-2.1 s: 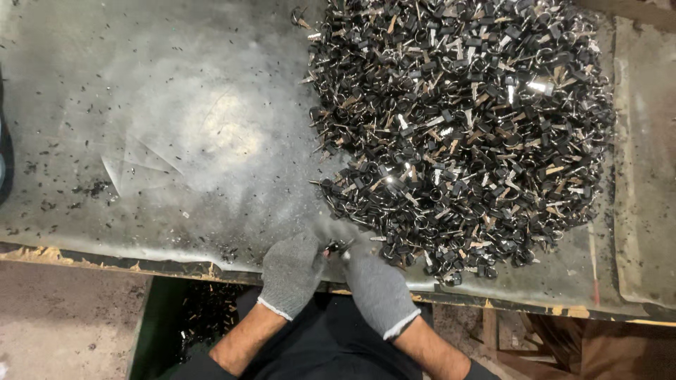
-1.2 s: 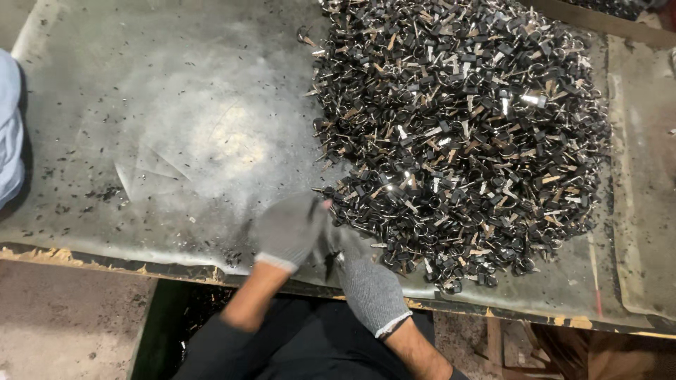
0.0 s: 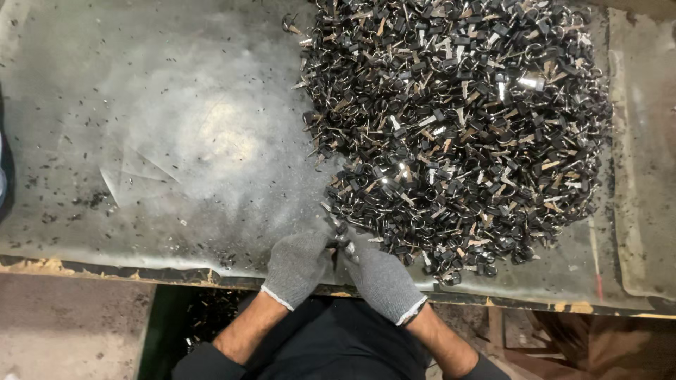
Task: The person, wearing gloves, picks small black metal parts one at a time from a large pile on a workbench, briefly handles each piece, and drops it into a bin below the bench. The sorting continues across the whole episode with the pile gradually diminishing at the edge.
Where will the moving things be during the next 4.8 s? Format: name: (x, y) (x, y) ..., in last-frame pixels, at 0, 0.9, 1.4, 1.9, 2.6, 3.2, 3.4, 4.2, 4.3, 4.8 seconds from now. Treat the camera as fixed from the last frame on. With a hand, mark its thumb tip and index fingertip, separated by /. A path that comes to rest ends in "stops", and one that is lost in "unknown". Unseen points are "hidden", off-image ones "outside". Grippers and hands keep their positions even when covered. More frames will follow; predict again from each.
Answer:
black-headed keys on ring: (337, 232) (337, 236) (338, 248) hidden hidden hidden hidden hidden hidden hidden
black-headed keys on ring: hidden hidden hidden (339, 252) (339, 243) (342, 239) (341, 230) (341, 238) stops
left hand: (325, 253)/(328, 235) (327, 254)/(321, 257) (327, 263)/(325, 263) (330, 249)/(320, 241) (328, 252)/(333, 236) (331, 249)/(344, 232) (334, 251)/(331, 241) (326, 258)/(333, 229) (329, 256)/(330, 243) (330, 255)/(333, 245)
right hand: (345, 264)/(351, 228) (351, 260)/(358, 229) (342, 273)/(347, 234) (343, 276)/(350, 270) (340, 266)/(351, 245) (360, 259)/(360, 236) (355, 246)/(360, 238) (354, 260)/(361, 239) (350, 260)/(356, 251) (346, 264)/(354, 253)

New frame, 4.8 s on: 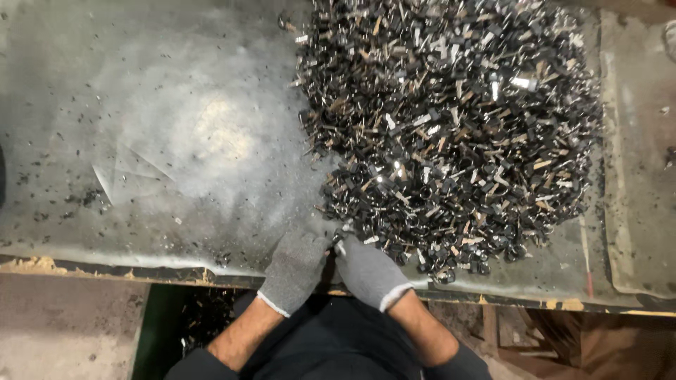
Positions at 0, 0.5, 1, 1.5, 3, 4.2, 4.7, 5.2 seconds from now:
left hand: (326, 253)/(328, 243) (321, 254)/(320, 232) (323, 262)/(319, 261) (323, 256)/(322, 252) (318, 253)/(321, 241) (321, 256)/(316, 260) (335, 240)/(342, 228) (333, 253)/(343, 229)
right hand: (342, 262)/(349, 251) (337, 256)/(351, 246) (339, 271)/(348, 263) (340, 259)/(343, 243) (346, 259)/(353, 255) (349, 262)/(354, 251) (326, 290)/(332, 274) (334, 286)/(341, 273)

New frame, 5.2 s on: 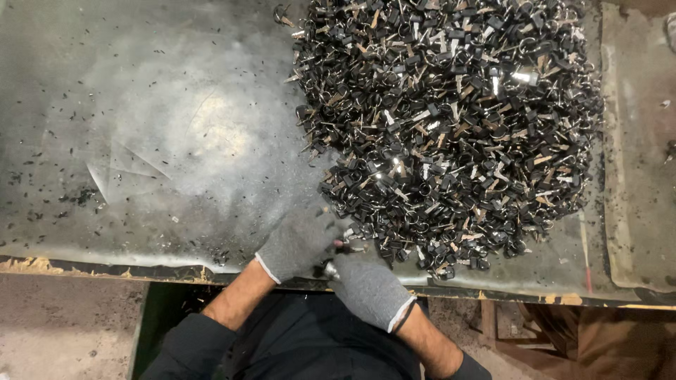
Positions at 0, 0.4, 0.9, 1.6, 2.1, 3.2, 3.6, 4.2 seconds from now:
black-headed keys on ring: (346, 239) (334, 238) (337, 228) (339, 231) (332, 235) (337, 242) hidden hidden
left hand: (332, 250)/(342, 226) (325, 249)/(324, 236) (323, 245)/(326, 233) (320, 249)/(327, 238) (319, 245)/(325, 227) (323, 254)/(318, 256) (326, 243)/(337, 238) (326, 247)/(324, 226)
right hand: (333, 283)/(340, 269) (341, 260)/(349, 244) (350, 252)/(353, 245) (346, 252)/(350, 244) (350, 256)/(351, 252) (346, 253)/(355, 247) (350, 265)/(352, 245) (350, 265)/(355, 236)

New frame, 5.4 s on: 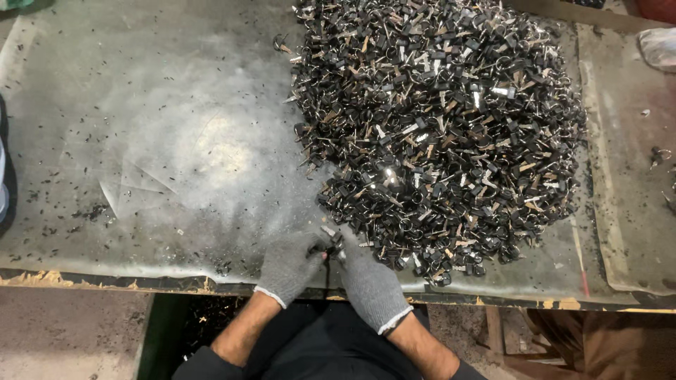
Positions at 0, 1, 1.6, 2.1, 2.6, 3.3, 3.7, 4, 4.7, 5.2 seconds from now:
black-headed keys on ring: (334, 240) (335, 236) (334, 243) (335, 241) (335, 242) (335, 245) (336, 255) hidden hidden hidden
left hand: (323, 255)/(322, 244) (324, 257)/(328, 246) (324, 263)/(324, 254) (320, 261)/(328, 250) (320, 265)/(320, 256) (316, 268)/(324, 258) (331, 279)/(326, 266) (340, 247)/(348, 240) (321, 262)/(322, 255) (319, 261)/(328, 239)
right hand: (346, 269)/(352, 230) (346, 266)/(345, 256) (338, 272)/(343, 236) (347, 274)/(349, 265) (339, 268)/(349, 233) (337, 278)/(341, 246) (349, 282)/(351, 237) (333, 291)/(336, 275) (346, 267)/(352, 247) (349, 271)/(353, 257)

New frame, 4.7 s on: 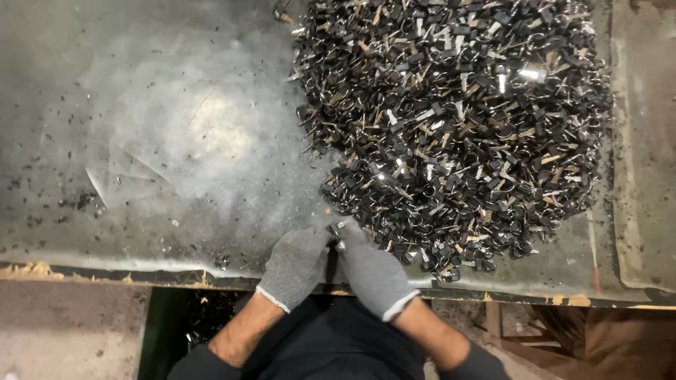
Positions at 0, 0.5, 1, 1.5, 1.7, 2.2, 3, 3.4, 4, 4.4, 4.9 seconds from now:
black-headed keys on ring: (335, 232) (337, 235) (339, 246) hidden hidden hidden hidden hidden hidden hidden hidden
black-headed keys on ring: hidden hidden hidden (337, 249) (346, 246) (345, 234) hidden hidden hidden hidden hidden
black-headed keys on ring: hidden hidden hidden hidden hidden hidden hidden (338, 223) (326, 230) (337, 239) (335, 243)
left hand: (323, 250)/(324, 243) (322, 249)/(331, 226) (324, 253)/(317, 249) (325, 261)/(326, 244) (337, 244)/(345, 230) (329, 255)/(329, 248) (349, 229)/(338, 219) (332, 232)/(336, 206) (330, 241)/(340, 221) (328, 242)/(333, 226) (324, 248)/(329, 231)
right hand: (349, 255)/(355, 235) (351, 259)/(355, 245) (355, 267)/(362, 240) (336, 278)/(344, 261) (332, 284)/(344, 272) (348, 257)/(359, 245) (345, 263)/(355, 222) (342, 265)/(354, 234) (346, 276)/(350, 255) (343, 265)/(355, 246) (340, 263)/(350, 254)

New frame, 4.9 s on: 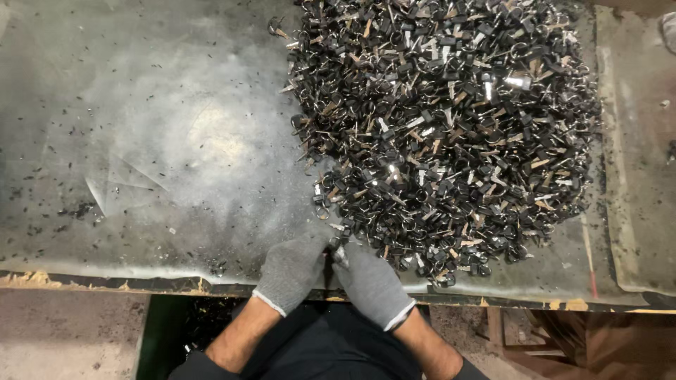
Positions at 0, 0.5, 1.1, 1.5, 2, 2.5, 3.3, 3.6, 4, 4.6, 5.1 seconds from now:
black-headed keys on ring: (333, 250) (333, 240) (335, 242) (339, 238) (333, 239) (331, 237) (322, 239) (327, 247) hidden hidden hidden
left hand: (321, 255)/(326, 238) (320, 252)/(327, 236) (320, 253)/(329, 239) (323, 254)/(327, 242) (319, 256)/(324, 232) (319, 258)/(323, 238) (318, 258)/(326, 249) (314, 256)/(313, 228) (322, 252)/(322, 229) (320, 256)/(326, 239) (316, 257)/(325, 240)
right hand: (337, 270)/(348, 262) (344, 262)/(345, 254) (346, 261)/(350, 256) (347, 256)/(356, 247) (348, 259)/(357, 256) (330, 265)/(336, 257) (343, 274)/(347, 262) (342, 274)/(350, 255) (343, 265)/(356, 255) (341, 261)/(353, 253) (346, 263)/(349, 243)

